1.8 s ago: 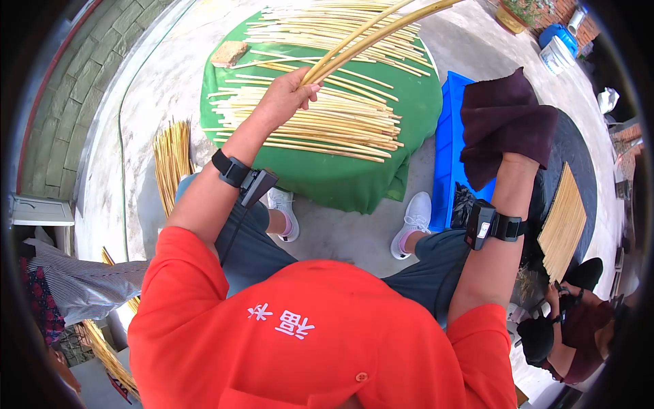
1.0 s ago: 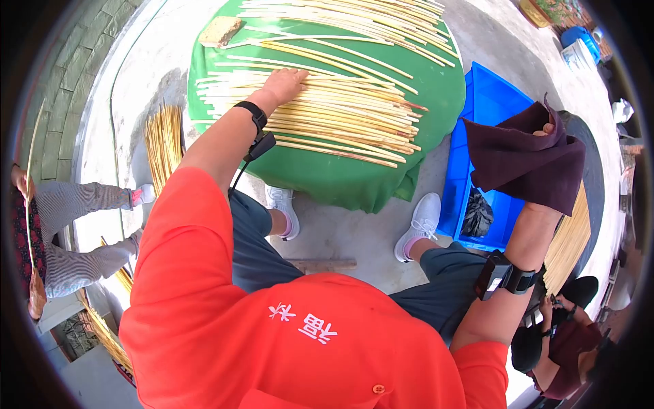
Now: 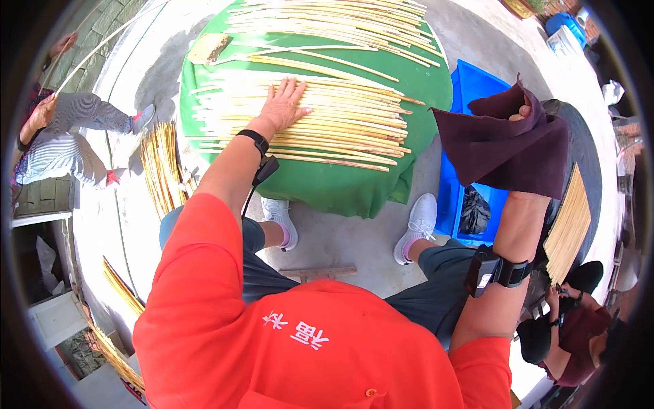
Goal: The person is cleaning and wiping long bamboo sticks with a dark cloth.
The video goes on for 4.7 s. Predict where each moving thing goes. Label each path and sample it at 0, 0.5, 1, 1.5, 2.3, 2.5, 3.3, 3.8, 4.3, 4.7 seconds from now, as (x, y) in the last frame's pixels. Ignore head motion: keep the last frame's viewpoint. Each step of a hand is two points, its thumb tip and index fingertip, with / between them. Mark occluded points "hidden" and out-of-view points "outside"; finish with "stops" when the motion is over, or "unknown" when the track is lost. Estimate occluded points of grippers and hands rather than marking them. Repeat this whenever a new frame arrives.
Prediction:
dark maroon cloth: (506, 143) (509, 146) (513, 149) (513, 153) (513, 154) (512, 154) (520, 147) (511, 151) (521, 155) (524, 159)
pile of bamboo sticks: (307, 120) (297, 119) (299, 125) (300, 130) (301, 144) (303, 140) (308, 139) (312, 120) stops
left hand: (311, 108)/(304, 81) (323, 134)/(315, 106) (324, 155)/(314, 126) (323, 162)/(313, 134) (323, 169)/(312, 141) (330, 155)/(316, 128) (329, 172)/(316, 144) (337, 157)/(319, 130) (333, 176)/(316, 150) (332, 175)/(318, 152)
right hand: (519, 117)/(518, 103) (525, 118)/(520, 107) (525, 114)/(523, 109) (522, 117)/(522, 111) (533, 113)/(520, 110) (552, 123)/(539, 105) (527, 118)/(520, 104) (554, 126)/(537, 102) (536, 116)/(532, 103) (536, 120)/(532, 114)

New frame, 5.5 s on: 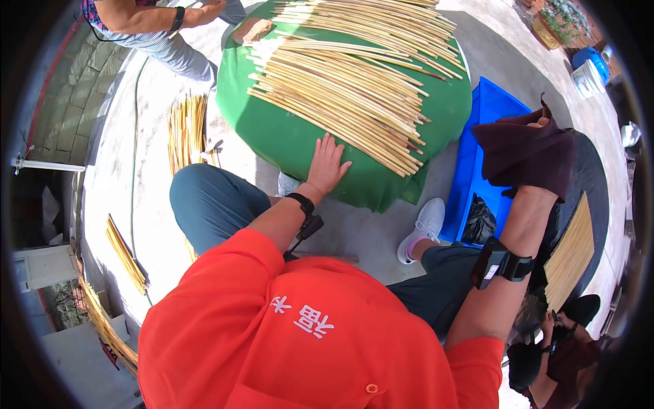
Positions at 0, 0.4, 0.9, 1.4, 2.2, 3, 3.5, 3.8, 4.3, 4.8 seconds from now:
dark maroon cloth: (525, 152) (521, 152) (522, 151) (525, 151) (547, 123) (437, 104) (435, 97) (435, 105) stops
pile of bamboo sticks: (339, 104) (339, 104) (358, 83) (366, 36) (350, 31) (364, 72) (371, 79) (371, 82) (362, 82) (364, 84)
left hand: (349, 161)/(342, 143) (353, 156)/(346, 135) (419, 157)/(420, 126) (383, 151)/(380, 123) (313, 75)/(320, 38) (363, 36)/(364, 13) (367, 19)/(363, 7) (366, 21)/(364, 12) (365, 46)/(370, 23) (355, 42)/(359, 24)
right hand: (536, 117)/(537, 117) (526, 123)/(529, 117) (558, 130)/(549, 112) (562, 134)/(551, 112) (567, 86)/(557, 86) (430, 97)/(428, 86) (433, 91)/(425, 84) (440, 98)/(431, 89) (424, 102)/(424, 91) (422, 100)/(424, 88)

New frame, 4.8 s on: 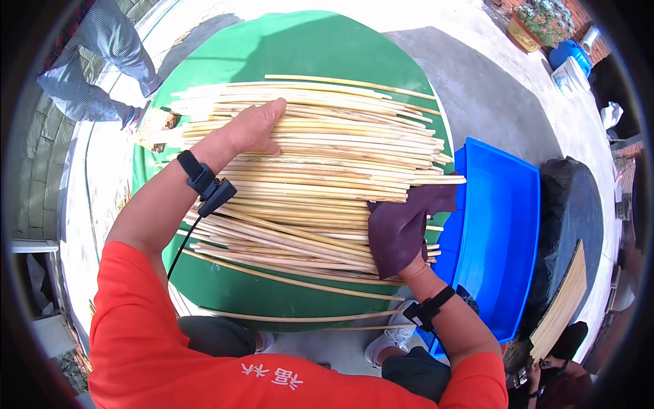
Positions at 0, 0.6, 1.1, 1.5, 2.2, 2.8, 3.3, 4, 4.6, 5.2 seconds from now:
dark maroon cloth: (403, 227) (403, 221) (404, 220) (403, 221) (425, 231) hidden (487, 404) outside (480, 405) outside
bundle of bamboo sticks: (307, 135) (353, 21) (356, 52) (350, 49) (334, 78) stops
long bamboo stick: (342, 328) (342, 328) (342, 328) (342, 328) (342, 328) (342, 328) (339, 330) (330, 338) (289, 273) (290, 264)
left hand: (276, 145)/(277, 112) (294, 14)/outside (319, 59)/(336, 43) (321, 58)/(334, 34) (263, 85)/(266, 49) (271, 353)/(270, 339) (317, 352)/(321, 346) (302, 350)/(310, 345) (251, 285)/(253, 280) (261, 280)/(260, 269)
right hand: (385, 218)/(387, 198) (384, 218)/(383, 200) (386, 221)/(384, 203) (384, 223)/(383, 202) (406, 226)/(402, 206) unknown

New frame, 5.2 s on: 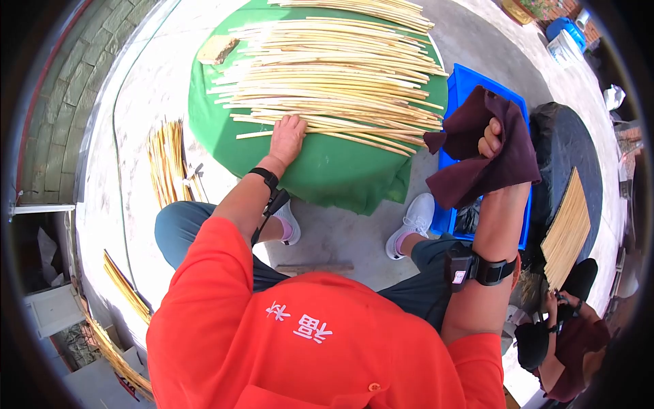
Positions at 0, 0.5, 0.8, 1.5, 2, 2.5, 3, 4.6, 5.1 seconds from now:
dark maroon cloth: (486, 148) (485, 147) (479, 151) (482, 147) (483, 148) (473, 135) (485, 150) (418, 143) (524, 147)
pile of bamboo sticks: (329, 80) (330, 79) (331, 71) (333, 69) (331, 67) (330, 68) (329, 76) stops
long bamboo stick: (325, 132) (327, 130) (321, 117) (333, 126) (333, 126) (333, 126) (332, 125) (458, 82) (429, 190)
left hand: (303, 135)/(305, 121) (343, 135)/(346, 104) (337, 116)/(340, 88) (332, 132)/(338, 103) (332, 74)/(329, 53) (341, 68)/(336, 47) (310, 124)/(311, 119) (346, 165)/(357, 175) (281, 226)/(283, 238)
right hand: (510, 110)/(501, 111) (511, 111)/(494, 108) (508, 113)/(490, 107) (509, 112)/(491, 104) (517, 123)/(507, 128) (502, 113)/(496, 123) (513, 117)/(502, 120) (381, 128)/(387, 125) (560, 126)/(554, 134)

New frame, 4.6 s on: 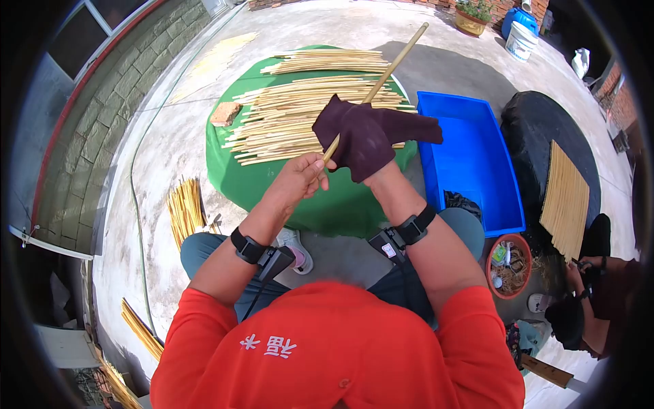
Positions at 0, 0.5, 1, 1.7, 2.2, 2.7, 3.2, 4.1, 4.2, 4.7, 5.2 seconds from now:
dark maroon cloth: (366, 135) (453, 117) (384, 131) (389, 161) (464, 130) (437, 128) (431, 128) (407, 142) (404, 143) (491, 134) (463, 131)
long bamboo stick: (376, 88) (375, 156) (377, 104) (302, 141) (290, 163) (305, 172) (312, 169) stops
long bamboo stick: hidden hidden hidden hidden hidden hidden (316, 149) (411, 105) (419, 103) (385, 133) (445, 130)
left hand: (323, 158)/(333, 166) (285, 203)/(288, 217) (356, 163)/(361, 167) (232, 115)/(248, 126) (237, 161)/(249, 167) (271, 181)/(274, 189) (300, 157)/(299, 150) (368, 141)/(367, 141) (376, 143)/(376, 143) (329, 185)/(334, 191) (373, 180)/(375, 188)
right hand: (340, 131)/(343, 129) (475, 88)/(470, 95) (361, 121)/(362, 112) (364, 170)/(364, 157) (481, 91)/(476, 103) (456, 88)/(456, 107) (440, 93)/(449, 110) (383, 128)/(383, 129) (385, 130)/(385, 132) (491, 99)/(487, 104) (455, 94)/(454, 100)

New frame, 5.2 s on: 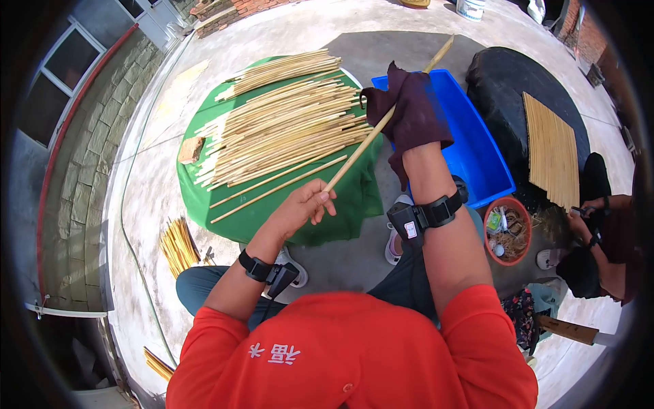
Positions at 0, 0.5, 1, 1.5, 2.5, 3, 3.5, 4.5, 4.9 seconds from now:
dark maroon cloth: (409, 112) (357, 149) (326, 173) (403, 125) (390, 128) (384, 131) (371, 143) (330, 177) (411, 118)
long bamboo stick: (386, 118) (333, 112) (231, 157) (236, 192) (273, 185) stops
long bamboo stick: (276, 176) (276, 176) (276, 176) (276, 176) (274, 173) (284, 152) (361, 126) (242, 152) (266, 141)
left hand: (326, 189)/(332, 196) (330, 187)/(335, 184) (233, 151)/(256, 149) (222, 190)/(229, 187) (267, 178)/(266, 174) (273, 166)/(272, 164) (324, 183)/(324, 192) (192, 133)/(203, 127) (246, 163)/(248, 166)
right hand: (389, 76)/(391, 82) (325, 141)/(324, 139) (296, 179)/(293, 169) (380, 89)/(383, 90) (383, 87)/(378, 88) (364, 119)/(370, 122) (361, 104)/(357, 110) (301, 179)/(305, 169) (410, 72)/(408, 84)

